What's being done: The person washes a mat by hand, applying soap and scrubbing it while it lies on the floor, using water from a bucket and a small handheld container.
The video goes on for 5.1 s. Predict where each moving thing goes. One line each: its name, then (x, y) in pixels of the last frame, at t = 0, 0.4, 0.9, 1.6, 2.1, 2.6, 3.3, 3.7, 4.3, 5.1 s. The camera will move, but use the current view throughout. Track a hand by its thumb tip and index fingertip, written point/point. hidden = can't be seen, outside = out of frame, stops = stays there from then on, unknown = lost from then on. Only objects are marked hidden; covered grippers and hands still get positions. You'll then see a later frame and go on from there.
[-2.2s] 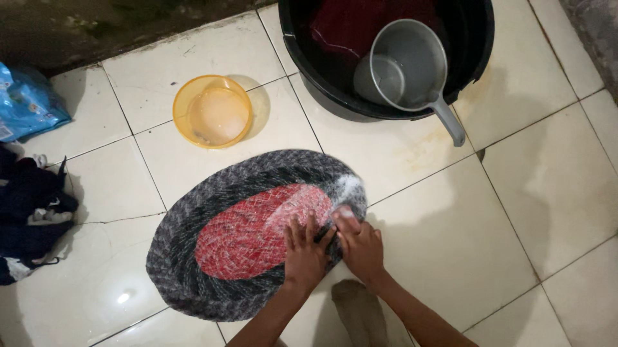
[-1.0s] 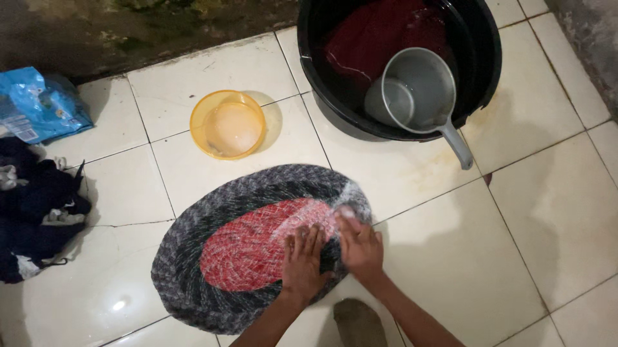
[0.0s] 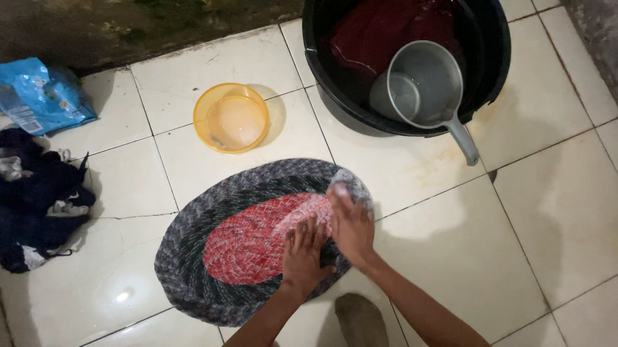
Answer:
small pink scrub brush: (341, 196) (352, 168) (347, 170) (325, 188) (316, 188) (320, 182) (340, 188) (342, 197) (346, 209) (365, 176)
left hand: (334, 271)/(321, 222) (334, 270)/(321, 222) (335, 271)/(321, 222) (311, 223)/(305, 191) (316, 229)/(304, 192) (316, 229)/(304, 193) (315, 229)/(303, 193) (314, 227)/(306, 192) (314, 226)/(306, 194) (309, 225)/(321, 203)
right hand: (332, 208)/(329, 188) (342, 182)/(344, 161) (339, 182)/(338, 163) (320, 206)/(317, 183) (311, 204)/(310, 184) (314, 196)/(312, 175) (334, 199)/(330, 181) (333, 213)/(332, 190) (339, 225)/(337, 203) (357, 192)/(357, 171)

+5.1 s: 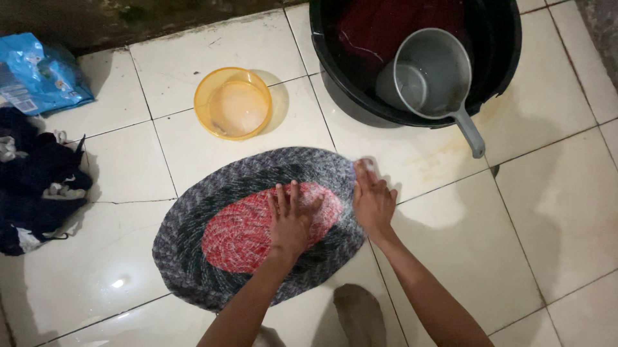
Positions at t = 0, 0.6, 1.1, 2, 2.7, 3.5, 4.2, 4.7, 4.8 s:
small pink scrub brush: (366, 172) (368, 176) (367, 192) (372, 197) (349, 234) (345, 181) (329, 213) (315, 233) (329, 214)
left hand: (308, 218)/(321, 196) (310, 222)/(319, 202) (308, 222)/(321, 202) (315, 225)/(320, 200) (321, 234)/(317, 202) (307, 216)/(303, 189) (294, 232)/(286, 206) (292, 244)/(287, 206) (292, 244)/(287, 206)
right hand: (357, 187)/(358, 166) (358, 190)/(359, 169) (358, 208)/(357, 186) (363, 211)/(367, 189) (341, 247)/(342, 226) (336, 196)/(338, 175) (327, 230)/(322, 211) (312, 245)/(316, 239) (324, 233)/(320, 214)

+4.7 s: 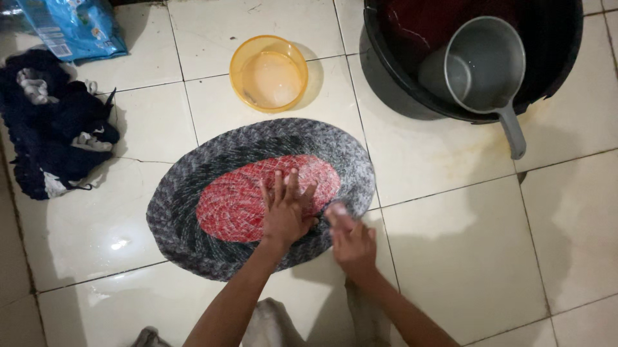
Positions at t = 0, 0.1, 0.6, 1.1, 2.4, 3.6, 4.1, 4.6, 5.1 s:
small pink scrub brush: (338, 215) (355, 198) (345, 207) (332, 212) (332, 193) (339, 177) (332, 188) (325, 196) (335, 180)
left hand: (314, 222)/(314, 183) (314, 222)/(314, 184) (316, 223)/(315, 184) (317, 216)/(306, 182) stops
right hand: (334, 226)/(339, 221) (346, 217)/(345, 197) (341, 223)/(340, 204) (326, 230)/(326, 206) (323, 208)/(318, 187) (331, 193)/(324, 177) (325, 195)/(327, 190) (318, 209)/(313, 190) (333, 183)/(335, 201)

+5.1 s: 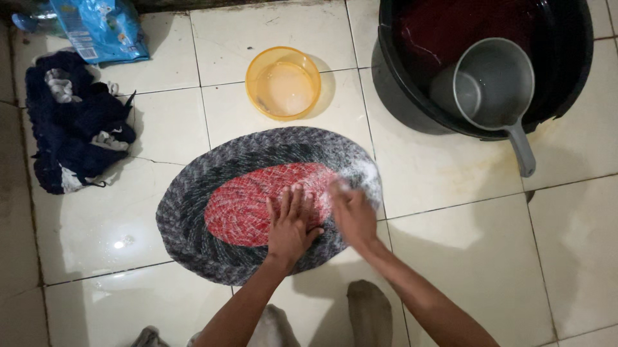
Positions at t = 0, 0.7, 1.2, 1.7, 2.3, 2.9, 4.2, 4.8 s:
small pink scrub brush: (341, 190) (326, 198) (348, 175) (365, 154) (360, 164) (349, 167) (354, 150) (341, 163)
right hand: (339, 193)/(341, 211) (319, 202)/(313, 187) (339, 187)/(336, 164) (354, 165)/(352, 148) (360, 182)/(362, 150) (344, 179)/(340, 158) (347, 163)/(342, 142) (338, 175)/(330, 157)

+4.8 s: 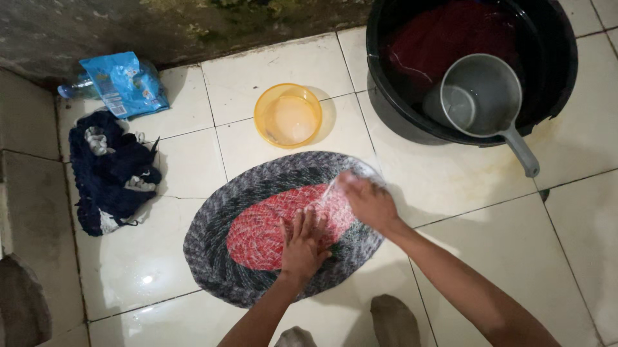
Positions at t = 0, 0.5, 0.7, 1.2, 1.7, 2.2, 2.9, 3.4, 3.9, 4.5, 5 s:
small pink scrub brush: (349, 182) (338, 203) (364, 167) (335, 200) (328, 204) (359, 179) (354, 216) (349, 204) (356, 183) (363, 170) (346, 176)
left hand: (328, 256)/(323, 217) (328, 255)/(323, 216) (328, 255)/(325, 216) (327, 256)/(322, 216) (326, 257)/(321, 217) (328, 252)/(306, 219) (326, 262)/(310, 243) (322, 235)/(318, 208) (325, 233)/(317, 205) (324, 230)/(321, 198) (320, 230)/(327, 200)
right hand: (347, 194)/(337, 177) (342, 217)/(329, 203) (358, 182)/(352, 162) (333, 214)/(323, 199) (329, 215)/(315, 199) (352, 191)/(350, 171) (354, 230)/(350, 208) (349, 221)/(345, 197) (350, 197)/(345, 178) (355, 182)/(353, 162) (343, 189)/(339, 171)

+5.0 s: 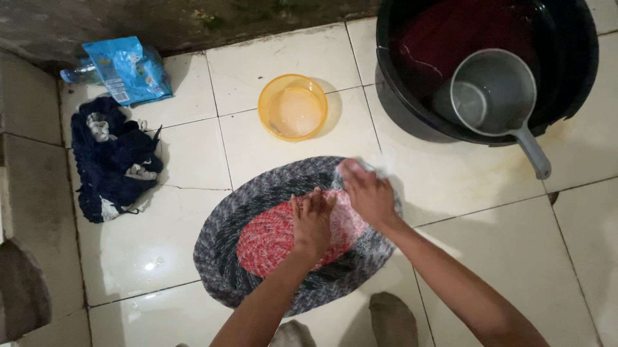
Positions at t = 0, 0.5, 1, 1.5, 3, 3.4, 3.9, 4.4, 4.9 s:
small pink scrub brush: (351, 171) (348, 188) (345, 188) (342, 166) (341, 187) (338, 173) (342, 156) (335, 173) (336, 184)
right hand: (347, 183)/(343, 165) (344, 208)/(341, 186) (342, 205)/(337, 185) (335, 179)/(334, 154) (337, 205)/(333, 183) (334, 184)/(331, 170) (338, 171)/(333, 151) (342, 184)/(323, 171) (339, 202)/(325, 184)

